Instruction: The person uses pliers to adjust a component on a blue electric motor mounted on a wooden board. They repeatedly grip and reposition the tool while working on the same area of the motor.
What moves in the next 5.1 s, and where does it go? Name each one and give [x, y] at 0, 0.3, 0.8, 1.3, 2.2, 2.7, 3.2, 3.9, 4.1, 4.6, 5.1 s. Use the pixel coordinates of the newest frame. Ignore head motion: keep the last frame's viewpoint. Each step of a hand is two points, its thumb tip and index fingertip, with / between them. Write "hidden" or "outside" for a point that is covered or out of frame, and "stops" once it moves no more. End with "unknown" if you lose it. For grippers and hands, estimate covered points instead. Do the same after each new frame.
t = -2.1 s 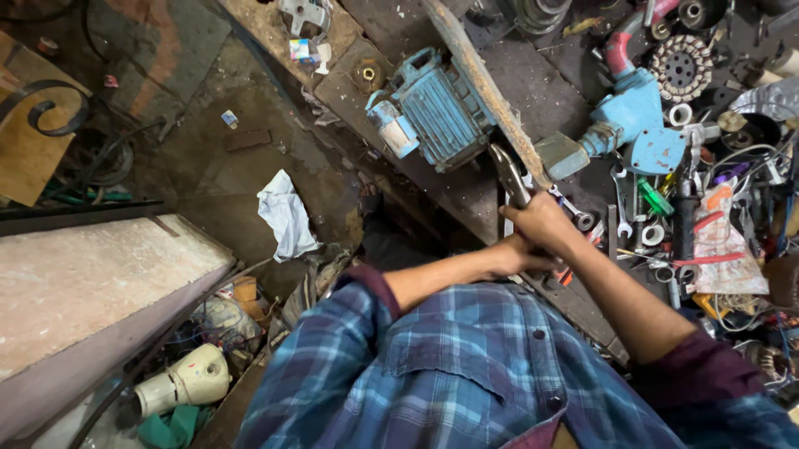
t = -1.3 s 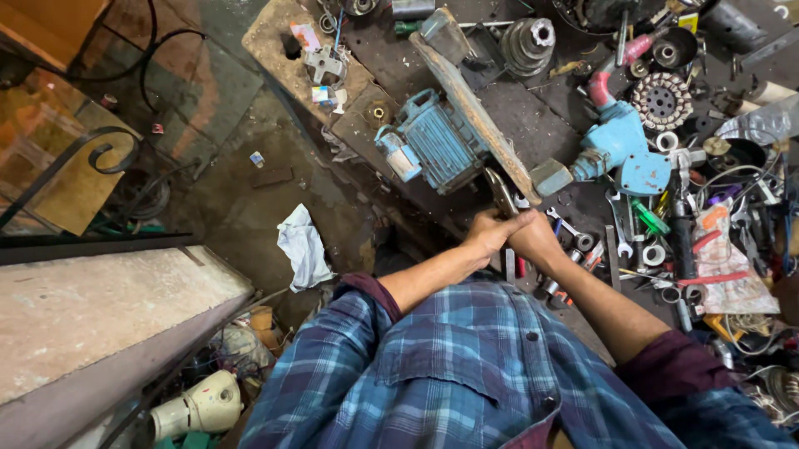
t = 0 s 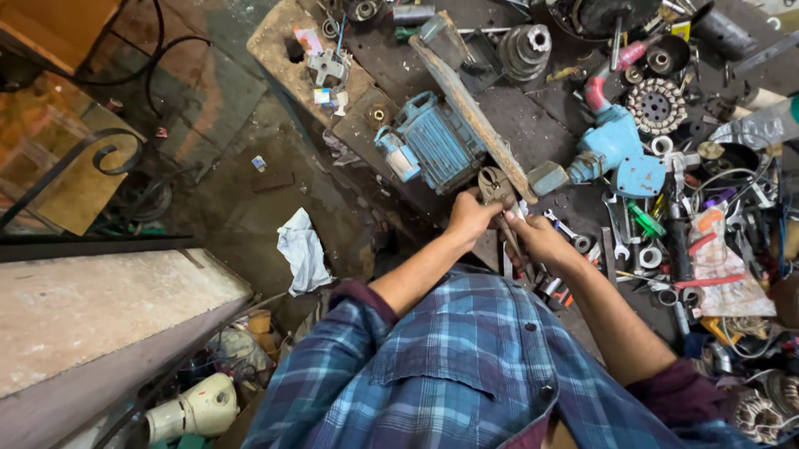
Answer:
silver locking pliers: [507, 217] [506, 222] [512, 229] [513, 229] [512, 233] [517, 243] [518, 242] [515, 224] [508, 221] [498, 218] [504, 240]
left hand: [509, 200]/[504, 198] [509, 201]/[501, 206] [501, 214]/[492, 216] [492, 208]/[498, 210] [481, 211]/[527, 222] [490, 217]/[522, 230] [506, 215]/[513, 218] [507, 200]/[509, 208] [503, 199]/[504, 205] [489, 196]/[492, 203] [522, 260]/[523, 267]
right hand: [509, 213]/[506, 238] [518, 213]/[506, 243] [516, 263]/[527, 243] [523, 272]/[544, 256] [518, 273]/[543, 262] [529, 290]/[527, 275] [528, 273]/[533, 269] [521, 244]/[531, 264] [522, 236]/[521, 260] [515, 235]/[505, 259] [543, 274]/[528, 295]

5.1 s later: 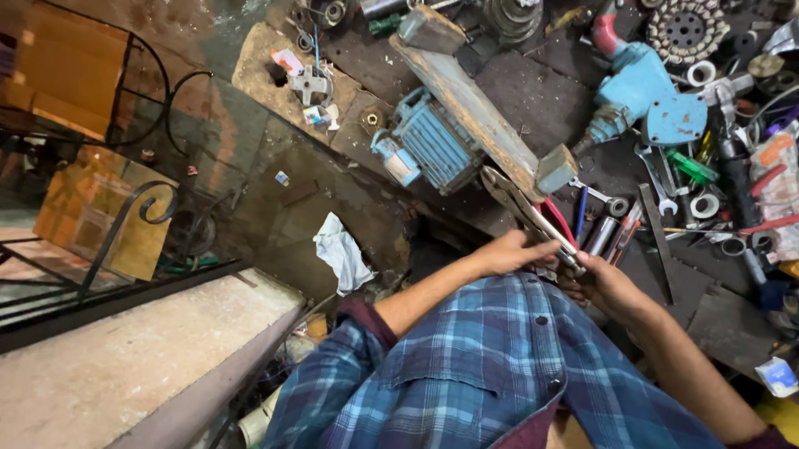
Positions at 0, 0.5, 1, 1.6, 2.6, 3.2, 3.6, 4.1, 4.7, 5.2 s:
silver locking pliers: [532, 220] [525, 197] [520, 200] [708, 204] [697, 206] stops
red-handled combination pliers: [556, 217] [556, 217] [556, 217] [556, 217] [652, 223] [704, 219] [576, 221] [557, 175] [550, 166] [541, 174]
left hand: [553, 243]/[556, 247] [602, 234]/[601, 240] [599, 242]/[587, 252] [538, 223]/[540, 227] [479, 211]/[477, 214] [501, 224]/[500, 220] [539, 250]/[541, 251] [542, 216]/[549, 223] [538, 201]/[542, 210] [533, 206]/[537, 208]
right hand: [580, 250]/[567, 274] [583, 237]/[560, 239] [575, 246]/[558, 248] [769, 261]/[756, 273] [608, 236]/[624, 220] [648, 270]/[675, 268] [551, 276]/[562, 268] [531, 244]/[552, 229] [537, 230]/[555, 229] [534, 234]/[567, 209]

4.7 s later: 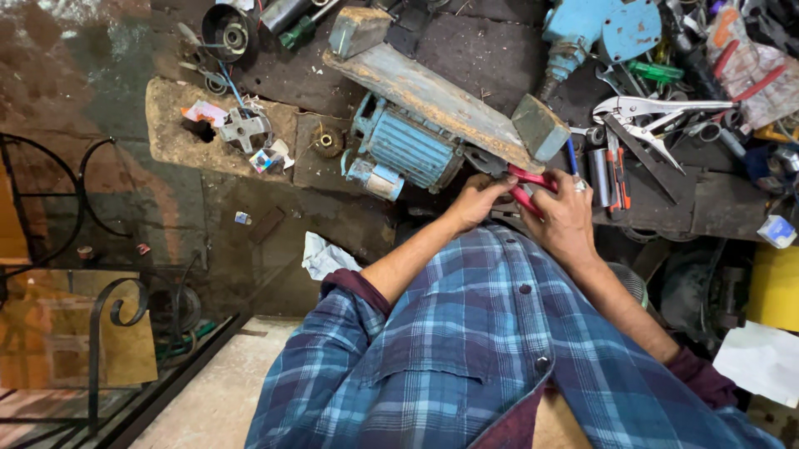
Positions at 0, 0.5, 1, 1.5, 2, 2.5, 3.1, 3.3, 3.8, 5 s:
red-handled combination pliers: [513, 177] [508, 183] [499, 184] stops
left hand: [512, 176]/[519, 182] [509, 182]/[514, 181] [508, 188]/[511, 177] [506, 188]/[513, 179] [509, 193]/[516, 182] [534, 194]/[531, 178] [516, 184]/[523, 176] [512, 185]/[518, 175] [513, 186]/[521, 178] [507, 181]/[515, 175]
right hand: [521, 208]/[537, 202] [519, 209]/[542, 176] [522, 207]/[543, 173] [520, 208]/[547, 172] [522, 210]/[544, 182] [535, 210]/[542, 188] [522, 213]/[550, 177] [520, 218]/[548, 173] stops

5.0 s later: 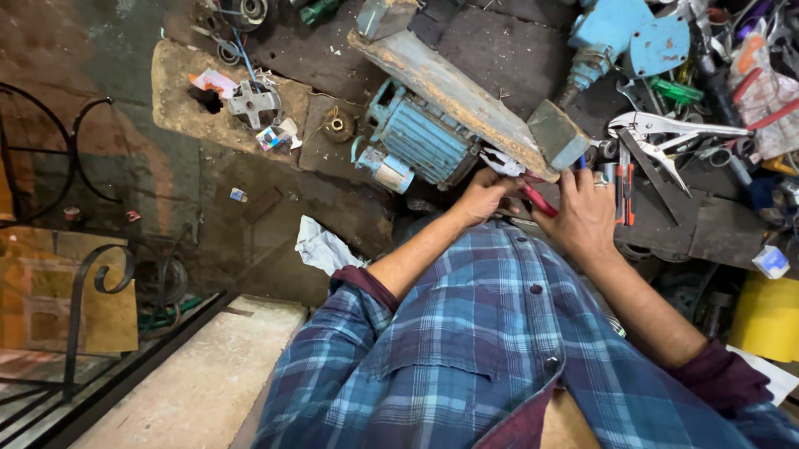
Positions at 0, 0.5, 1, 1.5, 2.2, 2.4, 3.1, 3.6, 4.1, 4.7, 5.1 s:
left hand: [518, 181]/[526, 176] [513, 181]/[518, 175] [518, 184]/[524, 182] [514, 176]/[522, 170] [505, 179]/[514, 176] [508, 178]/[517, 178] [521, 188]/[522, 177] [505, 167]/[513, 167] [501, 167]/[511, 166] [500, 177]/[509, 173] [501, 169]/[509, 165]
right hand: [534, 213]/[563, 170] [538, 217]/[563, 171] [550, 213]/[551, 187] [542, 214]/[566, 167] [535, 212]/[563, 170] [535, 211]/[563, 170] [547, 206]/[541, 187] [531, 206]/[558, 166] [531, 207]/[557, 165] [536, 213]/[538, 177] [536, 213]/[559, 166]

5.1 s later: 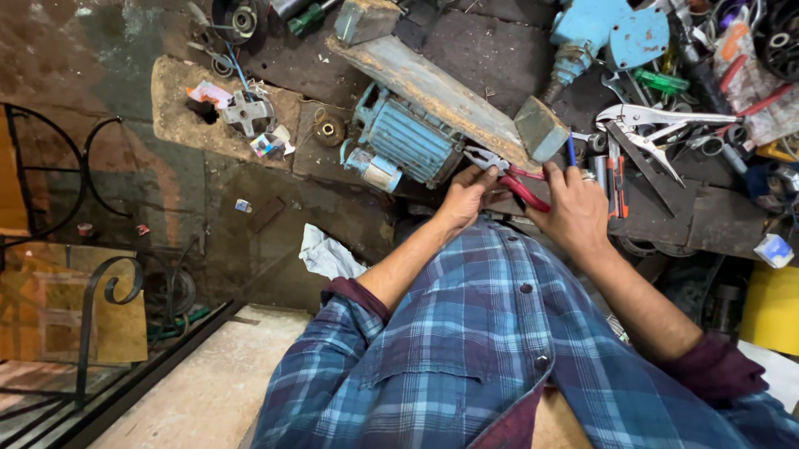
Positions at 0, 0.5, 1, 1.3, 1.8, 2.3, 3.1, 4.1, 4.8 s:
red-handled combination pliers: [508, 173] [508, 181] [512, 187] [504, 186] [504, 190] [508, 189] stops
left hand: [493, 171]/[501, 167] [490, 179]/[499, 176] [484, 190]/[496, 187] [492, 182]/[497, 178] [489, 176]/[496, 172] stops
right hand: [529, 212]/[548, 165] [519, 215]/[548, 179] [531, 218]/[526, 193] [508, 229]/[531, 188] [528, 212]/[539, 197] [544, 211]/[534, 215] [522, 206]/[549, 177] [519, 214]/[547, 181] [527, 210]/[545, 171]

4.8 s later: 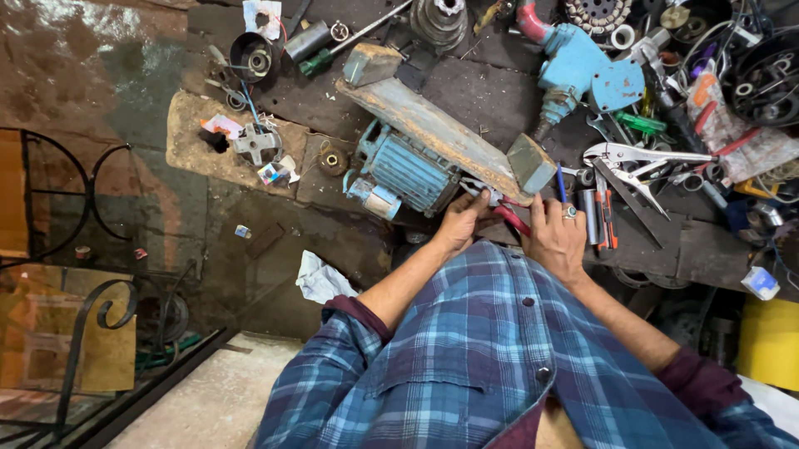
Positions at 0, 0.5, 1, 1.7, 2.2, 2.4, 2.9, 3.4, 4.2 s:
left hand: [485, 194]/[493, 193] [484, 202]/[490, 200] [485, 206]/[490, 199] [483, 195]/[490, 190] [486, 200]/[491, 192] [486, 201]/[487, 197] [490, 198]/[491, 195] [498, 209]/[500, 201] [489, 200]/[498, 193]
right hand: [519, 229]/[535, 192] [529, 232]/[535, 208] [512, 234]/[523, 196] [511, 227]/[530, 198] [529, 230]/[537, 214] [523, 233]/[514, 226] [517, 227]/[505, 212] [519, 226]/[513, 214] [516, 247]/[524, 230]

